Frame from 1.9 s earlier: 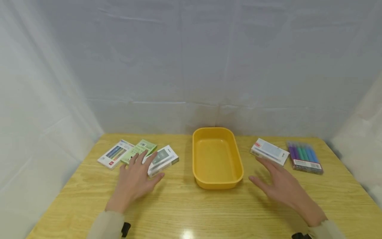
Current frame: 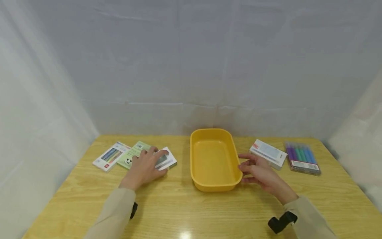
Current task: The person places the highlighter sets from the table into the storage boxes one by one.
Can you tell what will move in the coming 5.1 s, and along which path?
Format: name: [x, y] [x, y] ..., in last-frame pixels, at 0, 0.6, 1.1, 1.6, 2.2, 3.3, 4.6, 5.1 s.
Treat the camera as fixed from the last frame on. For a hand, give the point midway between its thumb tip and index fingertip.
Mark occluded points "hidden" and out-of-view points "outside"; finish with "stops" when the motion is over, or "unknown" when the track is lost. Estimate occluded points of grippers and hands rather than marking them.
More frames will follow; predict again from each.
white box with gray-green panel: [161, 159] [163, 155] [171, 154] [180, 154] [195, 154] [213, 155] [216, 166] [217, 169]
left hand: [164, 159] [166, 156] [174, 154] [182, 154] [197, 157] [215, 158] [219, 169] [221, 172]

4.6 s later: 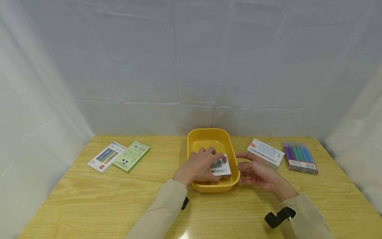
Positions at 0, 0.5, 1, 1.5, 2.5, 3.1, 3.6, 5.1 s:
left hand: [217, 169] [218, 172] [218, 168] [216, 157] [192, 152] [175, 150] [162, 149] [143, 149]

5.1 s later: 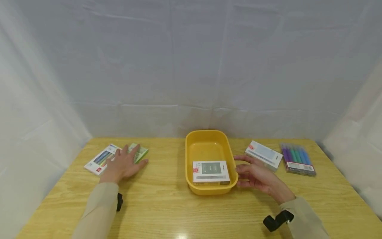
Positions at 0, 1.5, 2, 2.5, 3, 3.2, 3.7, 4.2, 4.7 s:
green panda highlighter box: [135, 155] [138, 159] [140, 156] [148, 148] [153, 145] [155, 144] [164, 141] [175, 139] [189, 137]
left hand: [141, 151] [143, 155] [146, 152] [154, 146] [160, 144] [162, 143] [170, 141] [179, 140] [193, 140]

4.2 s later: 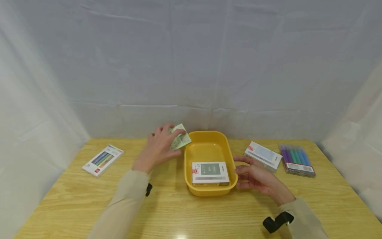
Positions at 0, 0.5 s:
green panda highlighter box: [174, 139] [188, 138]
left hand: [178, 140] [192, 140]

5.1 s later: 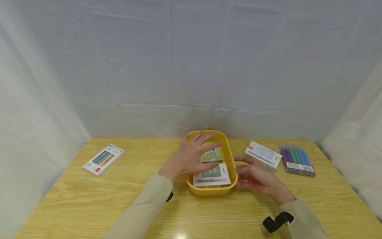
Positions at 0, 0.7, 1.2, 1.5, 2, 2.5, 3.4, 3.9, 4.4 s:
left hand: [214, 153] [206, 155] [196, 154] [188, 153] [177, 153] unknown

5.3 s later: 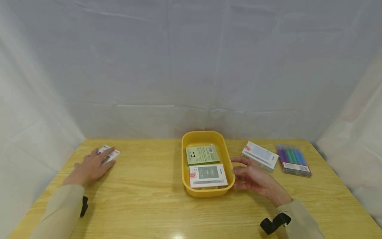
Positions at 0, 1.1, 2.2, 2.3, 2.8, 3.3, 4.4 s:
flat white pack of colored highlighters: [103, 158] [109, 154] [131, 149] [134, 149] [145, 147] [164, 147] [197, 153]
left hand: [112, 153] [119, 150] [140, 148] [143, 148] [155, 148] [173, 149] [204, 158]

